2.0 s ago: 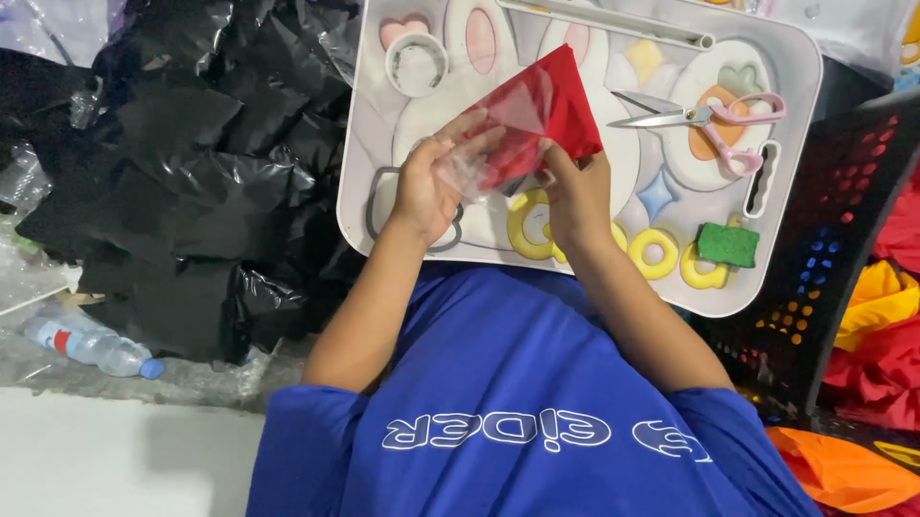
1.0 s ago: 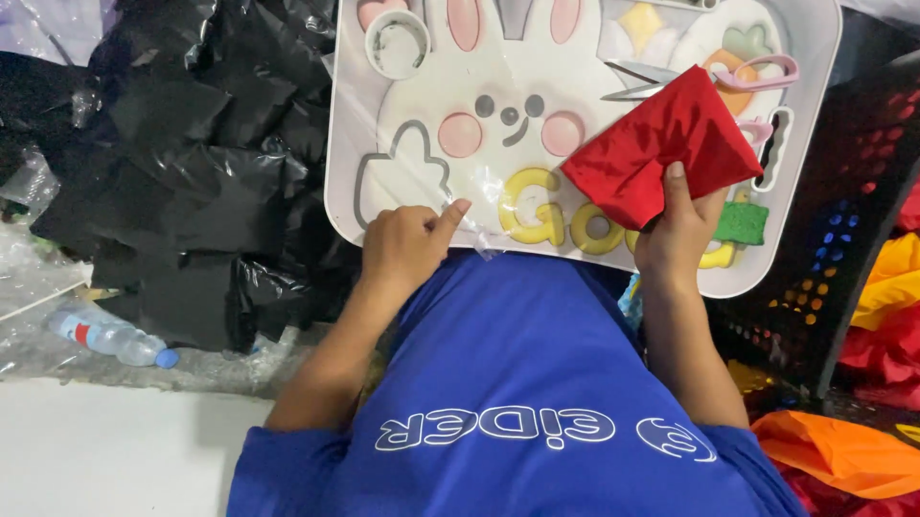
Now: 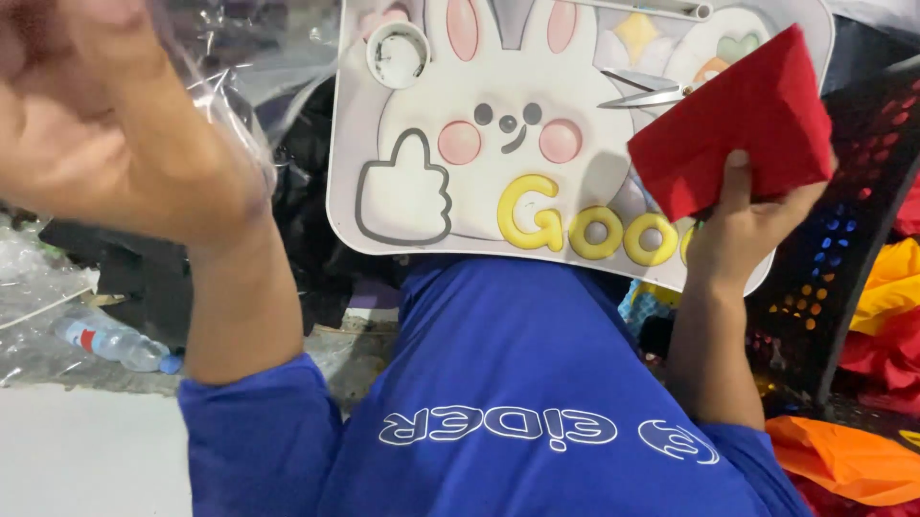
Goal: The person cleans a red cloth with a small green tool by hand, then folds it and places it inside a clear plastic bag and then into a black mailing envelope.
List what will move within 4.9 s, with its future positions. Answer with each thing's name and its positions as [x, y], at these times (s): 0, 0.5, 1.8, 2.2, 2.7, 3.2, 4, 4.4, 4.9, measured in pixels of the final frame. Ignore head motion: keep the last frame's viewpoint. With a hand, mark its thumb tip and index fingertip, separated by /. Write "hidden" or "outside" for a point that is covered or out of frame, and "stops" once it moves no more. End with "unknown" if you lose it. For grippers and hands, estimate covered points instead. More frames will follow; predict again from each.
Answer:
folded red cloth: [736, 129] [440, 282] [635, 207] [600, 209] [603, 177] [628, 153] [615, 146] [598, 149] [575, 141]
clear plastic bag: [230, 122] [321, 65] [547, 111] [544, 104] [566, 117] [557, 126] [536, 115] [545, 105] [545, 111]
left hand: [158, 9]/outside outside [557, 137]/[564, 129] [560, 145]/[562, 144] [584, 168]/[587, 163] [507, 165]/[497, 166] [555, 172]/[536, 152] [572, 180]/[526, 122] [565, 184]/[547, 150]
right hand: [735, 154]/[796, 128] [503, 288]/[463, 251] [643, 207]/[662, 151] [609, 211]/[626, 167] [607, 185]/[634, 146] [638, 171]/[666, 140] [631, 155]/[653, 139] [608, 160]/[622, 151] [589, 163]/[597, 166]

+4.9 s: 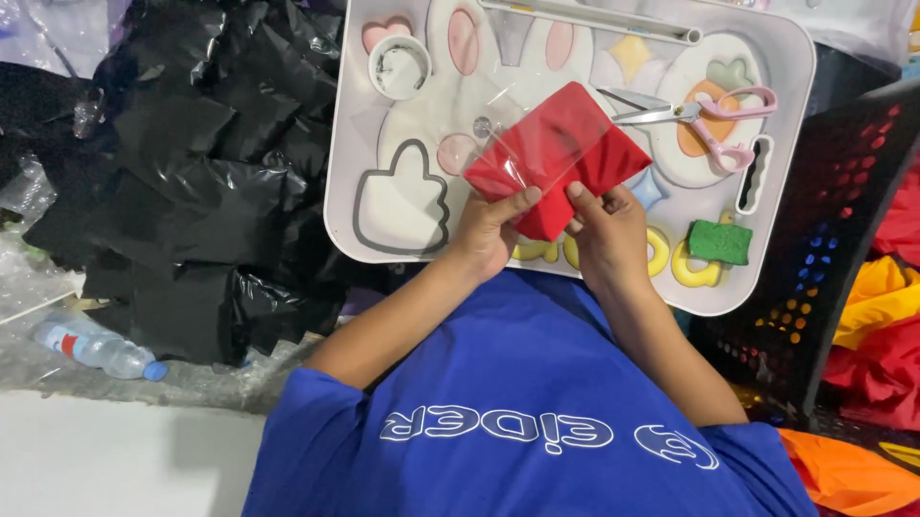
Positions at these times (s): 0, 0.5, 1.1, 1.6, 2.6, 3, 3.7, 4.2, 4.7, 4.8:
folded red cloth: [558, 158] [556, 144] [570, 133] [562, 130] [588, 140] [527, 192] [532, 143] [517, 136] [520, 165] [525, 170]
clear plastic bag: [529, 129] [536, 138] [566, 151] [575, 153] [601, 172] [561, 215] [540, 150] [530, 140] [534, 133] [540, 132]
left hand: [549, 197]/[531, 165] [560, 205]/[546, 184] [554, 199]/[509, 141] [547, 190]/[513, 141] [499, 205]/[502, 135] [513, 214]/[514, 158] [512, 171]/[513, 124] [503, 153]/[487, 110] [505, 177]/[482, 164] [491, 188]/[482, 184]
right hand: [571, 178]/[578, 181] [571, 174]/[579, 171] [582, 176]/[592, 176] [581, 174]/[596, 168] [593, 186]/[620, 163] [545, 232]/[564, 204] [538, 227]/[539, 158] [554, 139]/[571, 74] [562, 178]/[601, 146] [569, 180]/[605, 148]

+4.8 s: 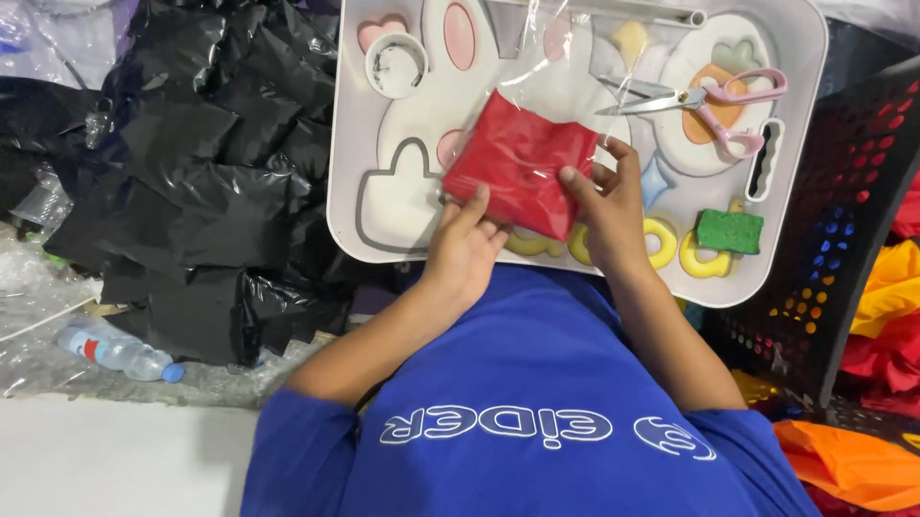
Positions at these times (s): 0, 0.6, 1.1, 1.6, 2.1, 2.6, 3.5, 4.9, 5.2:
folded red cloth: [522, 165] [532, 188] [526, 189] [526, 189] [526, 189] [526, 189] [535, 184] [530, 117] [529, 117]
left hand: [487, 185]/[478, 181] [531, 214]/[547, 165] [533, 201]/[529, 138] [528, 203]/[529, 139] [530, 205]/[530, 138] [530, 202]/[529, 138] [466, 181]/[490, 156] [454, 113]/[452, 104] [454, 129]/[452, 107]
right hand: [567, 174]/[604, 140] [542, 211]/[555, 149] [530, 205]/[539, 143] [531, 226]/[532, 155] [529, 228]/[530, 157] [535, 250]/[534, 160] [577, 222]/[563, 156] [576, 159]/[596, 134] [586, 146]/[620, 111]

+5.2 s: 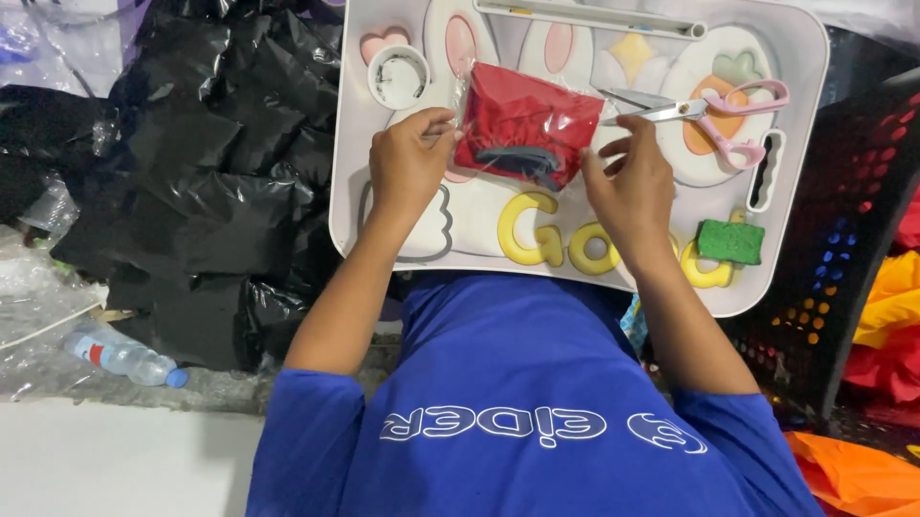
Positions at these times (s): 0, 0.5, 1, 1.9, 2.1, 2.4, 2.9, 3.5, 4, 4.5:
left hand: [454, 139]/[451, 118] [461, 121]/[455, 88] [519, 131]/[519, 82] [522, 141]/[519, 88] [518, 142]/[515, 91] [517, 146]/[514, 93] [516, 147]/[511, 94] [518, 148]/[513, 92] [533, 147]/[547, 93] [534, 150]/[538, 98]
right hand: [585, 154]/[618, 119] [511, 156]/[532, 91] [511, 158]/[530, 93] [522, 165]/[530, 97] [528, 159]/[526, 100] [525, 161]/[530, 100] [525, 162]/[528, 102] [527, 160]/[529, 101] [547, 151]/[561, 76] [905, 7]/outside

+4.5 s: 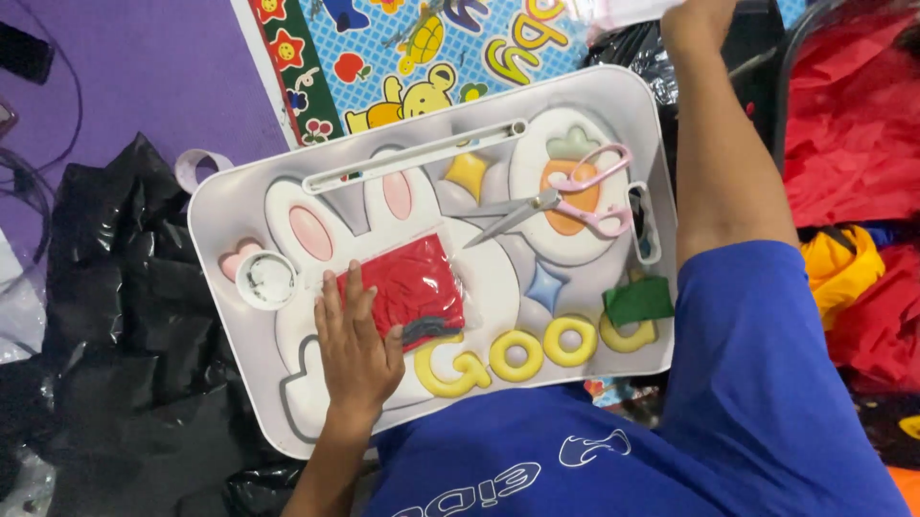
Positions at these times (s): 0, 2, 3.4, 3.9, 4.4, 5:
folded red cloth: [404, 293] [404, 293] [405, 333] [443, 360] [427, 345] [430, 333]
clear plastic bag: [404, 290] [404, 290] [406, 332] [445, 363] [429, 347] [430, 336]
black mailing envelope: hidden [390, 237] [254, 365] [269, 349] [277, 347] [300, 329]
left hand: [397, 321]/[375, 284] [359, 414]/[307, 335] [259, 413]/[238, 411] [287, 377]/[269, 385] [346, 376]/[333, 385] [369, 371]/[364, 370]
right hand: [695, 7]/outside [364, 203]/[360, 213] [417, 320]/[406, 291] [454, 356]/[461, 308] [433, 331]/[447, 302] [432, 318]/[455, 285]

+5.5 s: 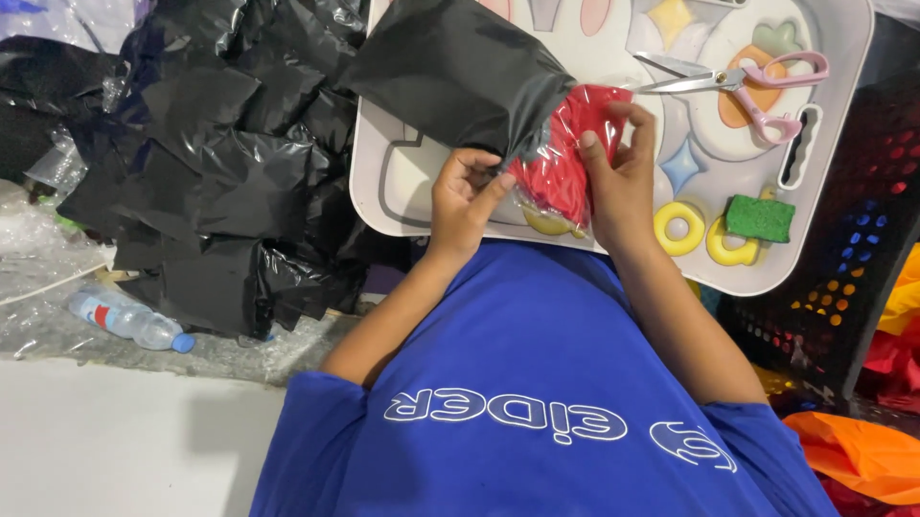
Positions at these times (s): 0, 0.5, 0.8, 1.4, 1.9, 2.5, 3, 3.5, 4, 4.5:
folded red cloth: [563, 154] [563, 132] [563, 126] [551, 126] [553, 132] [560, 136] [557, 138] [564, 134] [589, 113] [590, 118]
clear plastic bag: [563, 157] [563, 135] [563, 128] [551, 129] [553, 135] [560, 138] [557, 139] [564, 136] [585, 118] [585, 123]
black mailing envelope: [457, 78] [458, 69] [465, 69] [436, 67] [437, 73] [465, 70] [473, 61] [478, 58] [556, 34] [560, 38]
left hand: [515, 180]/[499, 161] [519, 158]/[495, 146] [513, 156]/[473, 144] [509, 142]/[511, 123] [491, 126]/[482, 110] [516, 141]/[506, 122] [514, 128]/[508, 114] [536, 129]/[522, 109] [520, 145]/[509, 104] [509, 137]/[507, 124]
right hand: [579, 140]/[608, 110] [525, 141]/[589, 119] [533, 123]/[590, 114] [538, 138]/[563, 103] [564, 127]/[599, 99] [549, 137]/[560, 122] [546, 129]/[552, 120] [536, 135]/[547, 123] [575, 112]/[586, 95] [580, 112]/[592, 96]

